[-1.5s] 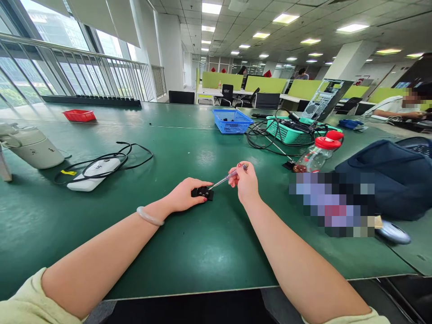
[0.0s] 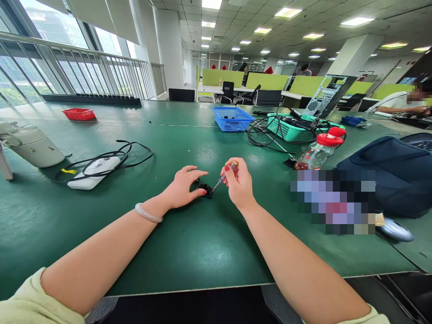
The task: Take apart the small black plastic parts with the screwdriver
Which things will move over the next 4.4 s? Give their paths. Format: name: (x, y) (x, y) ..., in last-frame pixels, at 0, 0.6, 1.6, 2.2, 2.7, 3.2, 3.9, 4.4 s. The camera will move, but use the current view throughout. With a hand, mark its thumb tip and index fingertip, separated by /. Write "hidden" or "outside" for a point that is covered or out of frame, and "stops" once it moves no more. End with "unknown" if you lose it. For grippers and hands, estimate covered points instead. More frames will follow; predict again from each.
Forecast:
square black plastic part: (206, 191) (204, 191) (205, 191) (203, 192) (203, 192) (197, 193) (97, 205) (96, 206)
left hand: (203, 190)/(206, 174) (205, 198)/(210, 182) (205, 195)/(209, 189) (180, 175)/(188, 169) (199, 187)/(202, 177) (206, 197)/(202, 193) (85, 193)/(95, 197) (83, 199)/(90, 198)
right hand: (224, 165)/(226, 168) (221, 168)/(222, 169) (210, 177)/(211, 178) (228, 167)/(228, 168) (232, 166)/(230, 167) stops

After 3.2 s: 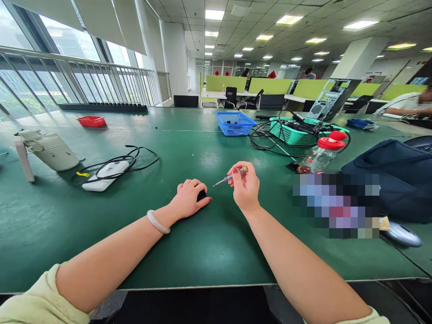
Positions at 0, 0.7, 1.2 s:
square black plastic part: (201, 195) (108, 206) (108, 206)
left hand: (210, 199)/(206, 195) (98, 194)/(107, 198) (97, 200)/(102, 199)

